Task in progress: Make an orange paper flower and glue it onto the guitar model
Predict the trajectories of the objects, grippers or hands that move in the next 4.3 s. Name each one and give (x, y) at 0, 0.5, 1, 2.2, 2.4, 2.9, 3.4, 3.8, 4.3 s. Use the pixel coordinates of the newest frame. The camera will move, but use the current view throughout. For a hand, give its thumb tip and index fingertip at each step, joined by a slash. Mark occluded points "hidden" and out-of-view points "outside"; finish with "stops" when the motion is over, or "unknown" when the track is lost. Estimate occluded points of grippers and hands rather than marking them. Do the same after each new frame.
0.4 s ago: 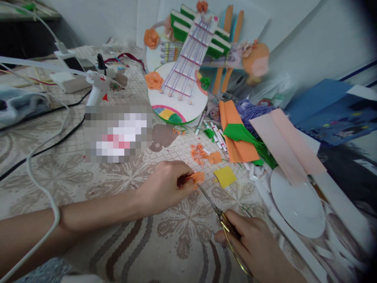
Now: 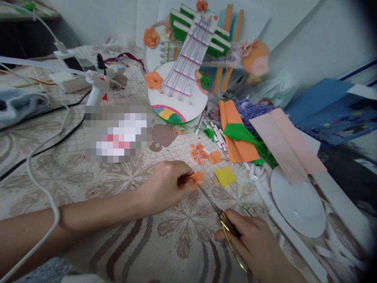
orange paper flower: (197, 178) (197, 178) (197, 179) (198, 181) (198, 181) (198, 177) (198, 167) (198, 162) (205, 134)
gold-handled scissors: (223, 219) (224, 219) (226, 221) (221, 175) (221, 175) (224, 174) (237, 179) (232, 190) (232, 190)
left hand: (192, 181)/(191, 186) (191, 181)/(191, 187) (186, 181)/(190, 186) (200, 183)/(194, 188) (200, 183)/(194, 188) (197, 174)/(191, 181) (196, 166)/(192, 173) (198, 163)/(192, 170) (171, 138)/(170, 141)
right hand: (215, 227)/(230, 237) (219, 225)/(230, 236) (224, 236)/(234, 243) (208, 179)/(208, 183) (208, 178)/(208, 183) (218, 177)/(225, 186) (243, 178)/(241, 173) (208, 163)/(215, 161) (214, 136)/(217, 134)

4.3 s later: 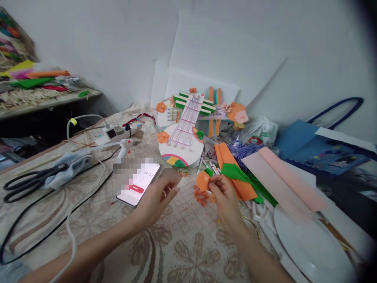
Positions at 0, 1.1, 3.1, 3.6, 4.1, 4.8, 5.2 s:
orange paper flower: (203, 181) (201, 140) (196, 160) (194, 161) (205, 162) (207, 167) (204, 169)
white hot glue gun: (124, 148) (124, 148) (124, 148) (122, 149) (118, 142) (171, 167) (177, 178)
left hand: (177, 188)/(177, 189) (163, 147)/(161, 138) (130, 186)/(129, 189) (127, 160)/(120, 151) (123, 152)/(120, 149) (174, 182)/(173, 182) (180, 190)/(176, 195)
right hand: (210, 182)/(212, 180) (207, 139)/(207, 136) (202, 162)/(201, 159) (202, 167)/(199, 161) (209, 165)/(210, 164) (211, 170)/(212, 173) (208, 172)/(210, 175)

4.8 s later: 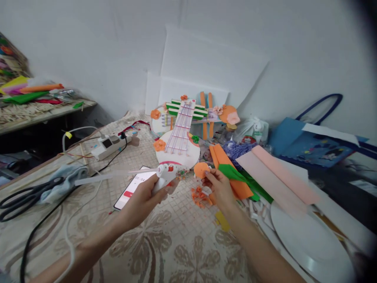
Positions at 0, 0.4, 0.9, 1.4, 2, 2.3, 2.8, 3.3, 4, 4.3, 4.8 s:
white hot glue gun: (166, 173) (172, 183) (175, 182) (182, 181) (187, 185) (185, 184) (188, 186) (188, 188) (187, 184) (187, 186) (189, 188)
left hand: (169, 187)/(168, 187) (176, 195)/(173, 200) (176, 194)/(171, 200) (180, 193)/(178, 196) (182, 196)/(185, 189) (181, 196)/(182, 192) (183, 197)/(185, 192) (184, 199)/(186, 190) (183, 196)/(185, 188) (183, 198)/(185, 191) (184, 199)/(187, 187)

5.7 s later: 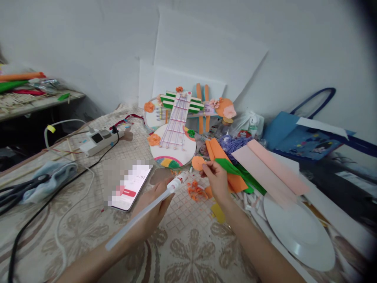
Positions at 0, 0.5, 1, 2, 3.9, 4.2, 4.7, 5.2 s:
orange paper flower: (198, 163) (184, 158) stops
white hot glue gun: (176, 185) (170, 187) (170, 186) (149, 168) hidden (116, 153) stops
left hand: (172, 194)/(176, 183) (167, 196)/(169, 188) (166, 196)/(168, 191) (151, 179)/(147, 184) unknown
right hand: (205, 165)/(203, 168) (191, 163)/(184, 162) (192, 164)/(185, 164) (190, 159)/(194, 154) (197, 151)/(200, 148) (198, 157)/(200, 153) (197, 162)/(195, 161) (193, 159)/(195, 155)

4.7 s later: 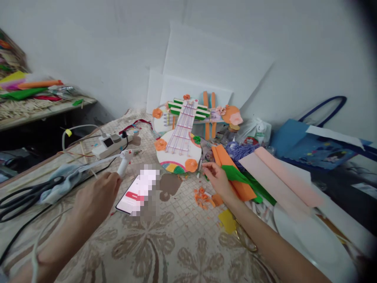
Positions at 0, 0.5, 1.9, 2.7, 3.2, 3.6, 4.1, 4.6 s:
left hand: (121, 182)/(117, 188) (181, 178)/(187, 176) (183, 179)/(186, 178) (179, 178)/(186, 176) (180, 179)/(187, 173) (181, 180)/(187, 173) (178, 182)/(185, 177) (182, 180)/(185, 180)

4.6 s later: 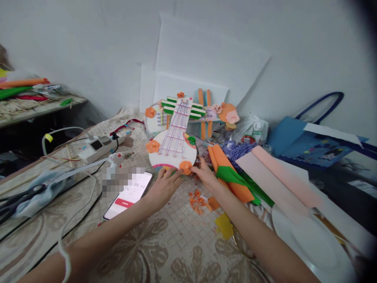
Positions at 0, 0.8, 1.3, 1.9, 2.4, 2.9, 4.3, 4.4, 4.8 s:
left hand: (176, 184)/(180, 184) (177, 185)/(180, 183) (177, 183)/(181, 182) (177, 180)/(181, 176) (178, 179)/(182, 177) (178, 179)/(183, 178) (175, 181)/(182, 180) (177, 181)/(184, 181) (176, 179)/(184, 178)

